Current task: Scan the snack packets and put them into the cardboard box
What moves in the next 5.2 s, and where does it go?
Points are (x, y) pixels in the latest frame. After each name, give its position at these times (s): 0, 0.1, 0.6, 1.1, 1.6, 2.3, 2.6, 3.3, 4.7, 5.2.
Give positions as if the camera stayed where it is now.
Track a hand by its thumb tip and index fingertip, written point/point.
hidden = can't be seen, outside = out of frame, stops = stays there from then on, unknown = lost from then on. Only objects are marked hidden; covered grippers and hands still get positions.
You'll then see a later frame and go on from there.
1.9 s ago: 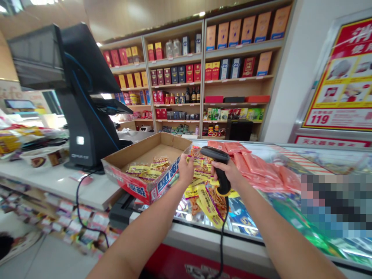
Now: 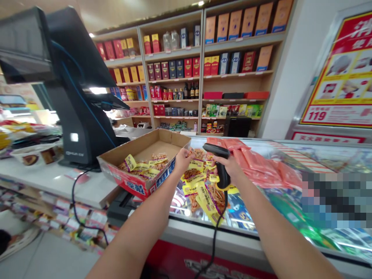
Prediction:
black handheld barcode scanner: (220, 160) (217, 163) (215, 165) (215, 164) (203, 153) (210, 153) (217, 161) (215, 162) (206, 176) (207, 170)
yellow snack packet: (196, 157) (197, 157) (197, 157) (197, 157) (178, 146) (142, 167) stops
yellow snack packet: hidden hidden hidden hidden hidden hidden (193, 173) (194, 168) (177, 171) (184, 167)
left hand: (195, 157)/(190, 157) (194, 155)/(190, 155) (196, 155)/(191, 155) (195, 155)/(191, 154) (176, 143)/(172, 140) (190, 167)/(193, 161) (196, 180)/(190, 168) (194, 160)/(189, 161) (186, 160)/(185, 167) (189, 159)/(188, 161)
right hand: (212, 158)/(212, 158) (209, 160)/(209, 161) (207, 162)/(207, 167) (207, 162)/(207, 162) (194, 150)/(195, 153) (201, 150)/(204, 152) (208, 156)/(210, 158) (206, 158)/(207, 161) (197, 174)/(201, 180) (197, 167)/(197, 166)

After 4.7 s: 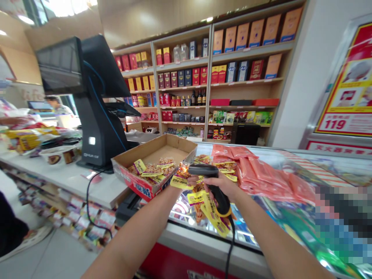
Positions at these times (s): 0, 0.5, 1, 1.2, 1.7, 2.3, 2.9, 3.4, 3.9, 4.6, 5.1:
black handheld barcode scanner: (212, 184) (212, 178) (186, 153) (198, 157) (227, 163) (219, 165) (215, 175) (213, 177) (193, 159) (216, 173) (219, 170)
yellow snack packet: (183, 177) (190, 173) (177, 171) (171, 170) (155, 167) (155, 167) (155, 167) (155, 167) hidden hidden hidden
yellow snack packet: hidden hidden hidden hidden (209, 192) (191, 161) (193, 166) (192, 167) (179, 166) (159, 166) (159, 166)
left hand: (192, 166)/(191, 173) (195, 165)/(193, 167) (141, 139)/(140, 133) (176, 159)/(181, 160) (219, 209)/(223, 191) (195, 156)/(195, 159) (197, 165)/(193, 161) (197, 165)/(194, 161) (159, 145)/(147, 140) (211, 204)/(204, 189) (206, 196)/(201, 187)
right hand: (203, 181)/(206, 188) (203, 174)/(203, 173) (176, 148)/(180, 152) (188, 152)/(191, 156) (218, 158)/(220, 160) (213, 159)/(214, 163) (206, 172)/(209, 174) (204, 172)/(207, 174) (185, 154)/(187, 158) (208, 168)/(210, 169) (211, 166)/(212, 167)

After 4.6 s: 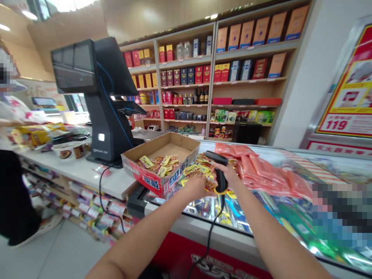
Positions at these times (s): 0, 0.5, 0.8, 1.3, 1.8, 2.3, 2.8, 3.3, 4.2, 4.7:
black handheld barcode scanner: (219, 168) (221, 166) (220, 167) (217, 172) (217, 172) (215, 168) (198, 158) (219, 169) (216, 174) (215, 175)
yellow snack packet: hidden (205, 178) (199, 161) (198, 164) (197, 164) (197, 160) (184, 162) (170, 164) stops
yellow snack packet: hidden hidden (192, 192) (192, 192) (192, 192) (192, 192) (192, 192) (192, 194) (186, 167) (187, 167)
left hand: (213, 196)/(207, 183) (209, 189)/(204, 181) (197, 161)/(195, 157) (196, 163)/(195, 160) (196, 163)/(196, 161) (194, 160)/(194, 156) (174, 150)/(175, 143) (191, 200)/(198, 190) (196, 164)/(192, 168) (198, 166)/(193, 168)
right hand: (212, 164)/(213, 165) (215, 161)/(215, 163) (214, 163)/(215, 165) (208, 168)/(211, 172) (208, 169)/(211, 173) (208, 164)/(209, 165) (191, 154)/(192, 157) (212, 165)/(213, 166) (209, 171)/(205, 169) (208, 172)/(209, 179)

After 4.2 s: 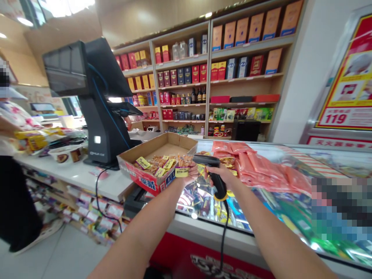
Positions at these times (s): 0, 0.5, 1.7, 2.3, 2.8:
black handheld barcode scanner: (213, 172) (212, 173) (203, 154) (215, 162) (220, 166)
yellow snack packet: (184, 167) (185, 167) (173, 136) (167, 163) (167, 163)
left hand: (194, 164)/(190, 167) (196, 165)/(191, 168) (168, 142)/(168, 137) (198, 189)/(196, 179) unknown
right hand: (206, 169)/(202, 168) (204, 171)/(206, 178) (196, 151)/(196, 153) (208, 159)/(209, 160) (213, 162)/(213, 164)

